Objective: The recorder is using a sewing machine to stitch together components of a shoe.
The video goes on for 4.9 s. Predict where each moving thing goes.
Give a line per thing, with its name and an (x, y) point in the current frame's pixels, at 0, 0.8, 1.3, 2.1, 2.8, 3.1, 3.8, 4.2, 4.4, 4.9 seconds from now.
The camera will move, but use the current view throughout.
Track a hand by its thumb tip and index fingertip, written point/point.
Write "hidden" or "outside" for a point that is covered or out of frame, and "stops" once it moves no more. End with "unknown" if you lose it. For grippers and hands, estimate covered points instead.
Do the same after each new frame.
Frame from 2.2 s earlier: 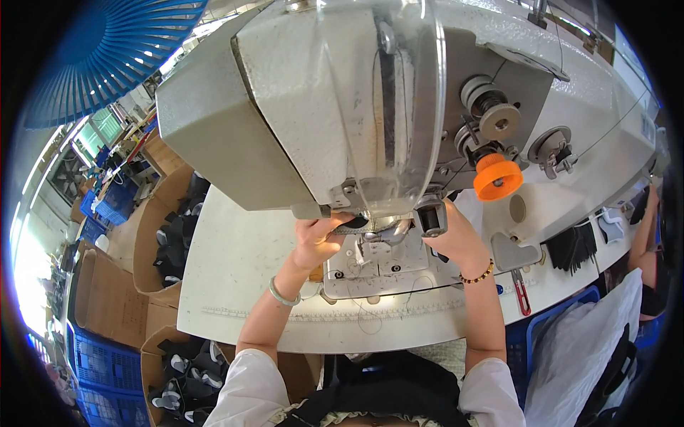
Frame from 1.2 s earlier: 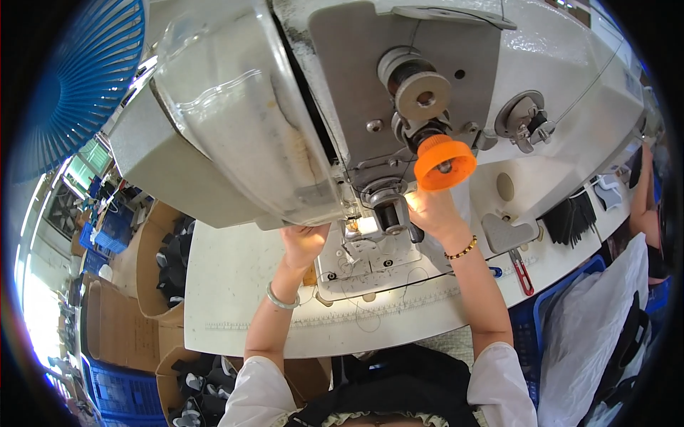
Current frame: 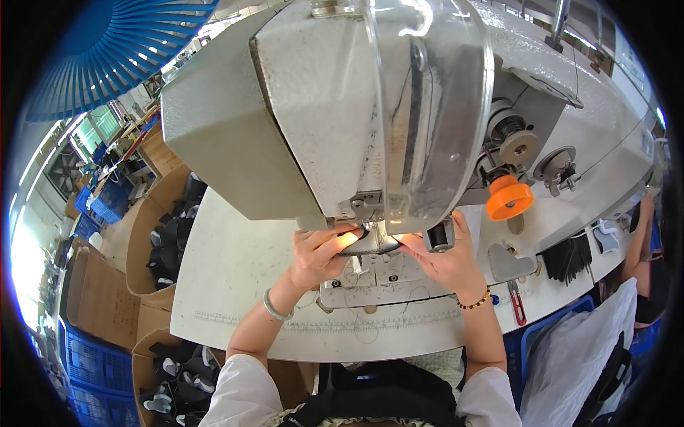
black and grey shoe upper: (371, 243) (371, 249) (375, 255) (372, 254) (374, 256) (375, 257) (373, 255) stops
left hand: (340, 243)/(354, 235) (339, 253)/(356, 243) (344, 252)/(358, 251) (342, 252)/(355, 249) stops
right hand: (411, 246)/(418, 243) (405, 262)/(408, 257) (406, 264)/(394, 253) (402, 267)/(397, 257) (400, 266)/(404, 260) (403, 267)/(406, 262) (402, 266)/(400, 259) (402, 264)/(395, 251) (401, 265)/(394, 250) (401, 264)/(401, 258)

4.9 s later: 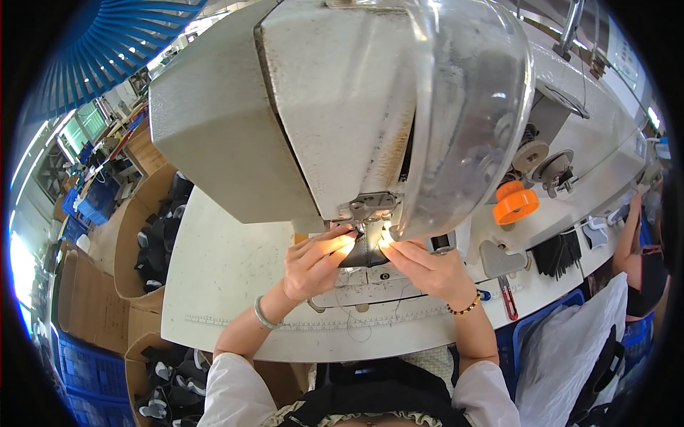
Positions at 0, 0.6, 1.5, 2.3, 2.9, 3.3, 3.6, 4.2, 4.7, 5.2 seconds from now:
black and grey shoe upper: (366, 250) (368, 249) (367, 246) (353, 235) (359, 234) (353, 229) (347, 228) (326, 224) (280, 333) (355, 348)
blue thread snips: (483, 295) (483, 295) (483, 295) (483, 295) (483, 295) (483, 295) (483, 295) (483, 295) (459, 292) (462, 282)
left hand: (334, 250)/(345, 248) (336, 251)/(347, 247) (339, 251)/(349, 249) (333, 241)/(352, 236) (334, 236)/(340, 231) (331, 229)/(340, 225) (329, 228)/(337, 225) (289, 199)/(287, 194) (241, 270)/(239, 271) (332, 281)/(329, 286)
right hand: (394, 262)/(394, 257) (395, 260)/(402, 255) (397, 257)/(404, 249) (399, 249)/(403, 245) (400, 249)/(403, 239) (399, 255)/(397, 238) (396, 253)/(391, 222) (429, 212)/(431, 194) (473, 303)/(473, 289) (464, 290)/(455, 271)

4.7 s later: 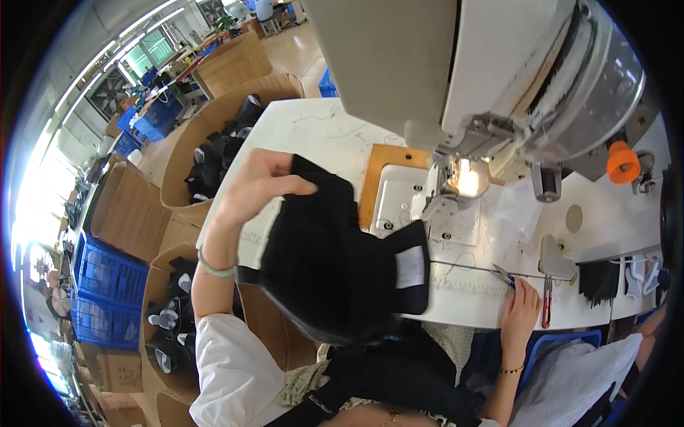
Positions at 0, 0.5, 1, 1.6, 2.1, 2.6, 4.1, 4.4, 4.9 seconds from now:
black and grey shoe upper: (331, 262) (401, 299) (416, 308) (416, 306) (409, 309) (417, 313) (415, 314) (406, 312) (411, 315)
blue thread snips: (507, 279) (521, 265) (473, 247) (469, 251) (445, 246) (433, 251) (422, 245) (398, 248) (395, 254)
left hand: (310, 185)/(306, 186) (401, 221)/(396, 226) (429, 231)/(421, 239) (424, 221)/(419, 221) (383, 254)/(386, 248) (387, 248)/(390, 248) (384, 259)/(389, 256) (375, 263)/(378, 257) (377, 264)/(380, 259)
right hand: (514, 296)/(519, 281) (519, 274)/(515, 252) (465, 260)/(471, 231) (448, 258)/(458, 249) (439, 268)/(438, 238) (424, 272)/(438, 240) (421, 262)/(433, 238) (404, 264)/(415, 239) (403, 266)/(413, 246)

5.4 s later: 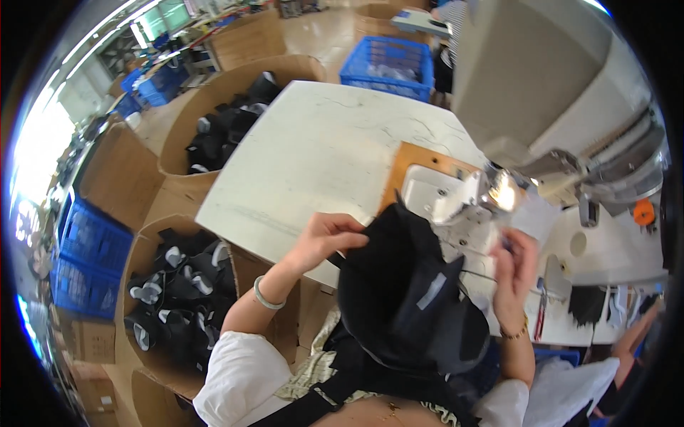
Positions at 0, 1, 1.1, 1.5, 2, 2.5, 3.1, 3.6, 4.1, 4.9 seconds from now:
blue thread snips: (506, 244) (466, 283) (467, 283) (475, 286) (482, 287) (531, 292) (526, 306) stops
black and grey shoe upper: hidden hidden hidden hidden hidden hidden hidden hidden (402, 211) (386, 206)
right hand: (493, 254)/(501, 234) (455, 291)/(466, 275) (458, 292)/(468, 276) (462, 292)/(473, 277) (471, 291)/(478, 277) (523, 289)/(533, 280) (503, 291)/(514, 287) (490, 287)/(493, 286) (409, 270)/(441, 236) (400, 258)/(412, 243)

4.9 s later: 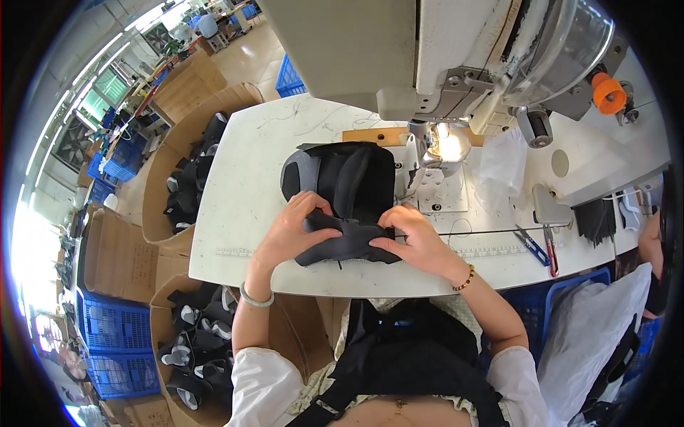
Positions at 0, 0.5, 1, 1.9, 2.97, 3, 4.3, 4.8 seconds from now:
black and grey shoe upper: (342, 203) (339, 205) (303, 158) (329, 257) (364, 278) (364, 278) (365, 147) (376, 152)
left hand: (336, 235)/(325, 214) (336, 244)/(330, 218) (312, 209)/(264, 173) (296, 226)/(295, 181) (356, 226)/(342, 211) (356, 226)/(342, 212) (363, 95)/(356, 83) (387, 118)/(394, 96)
right hand: (375, 247)/(382, 228) (356, 247)/(371, 234) (319, 151)/(317, 156) (341, 229)/(338, 168) (382, 224)/(365, 193) (381, 226)/(366, 195) (482, 128)/(480, 115) (431, 118)/(430, 102)

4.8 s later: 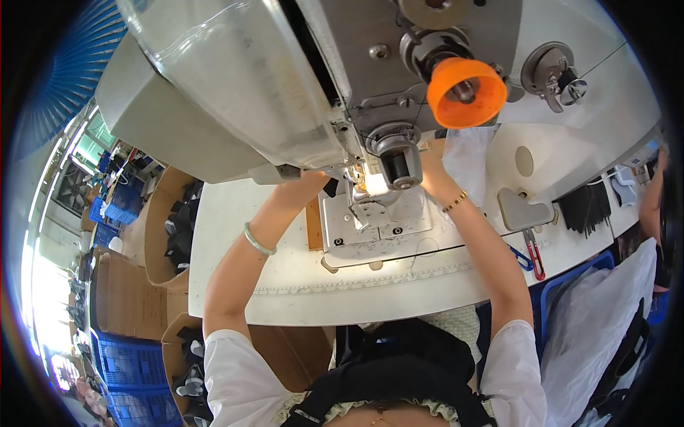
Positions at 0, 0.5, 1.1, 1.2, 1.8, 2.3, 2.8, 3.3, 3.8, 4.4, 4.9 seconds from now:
black and grey shoe upper: (331, 186) (329, 187) (335, 187) (332, 187) (337, 187) (348, 190) (355, 195) (360, 204) stops
left hand: (336, 150)/(338, 128) (328, 147)/(334, 135) (320, 174)/(321, 162) (319, 175)/(322, 161) (314, 180)/(327, 164) (315, 201)/(328, 177) (323, 204)/(332, 183) (321, 208)/(334, 183) stops
right hand: (383, 140)/(379, 124) (396, 149)/(395, 131) (401, 163)/(389, 152) (398, 165)/(388, 155) (401, 179)/(391, 172) (410, 185)/(391, 178) (403, 191)/(389, 183) (405, 202)/(392, 187) (423, 207)/(388, 203) stops

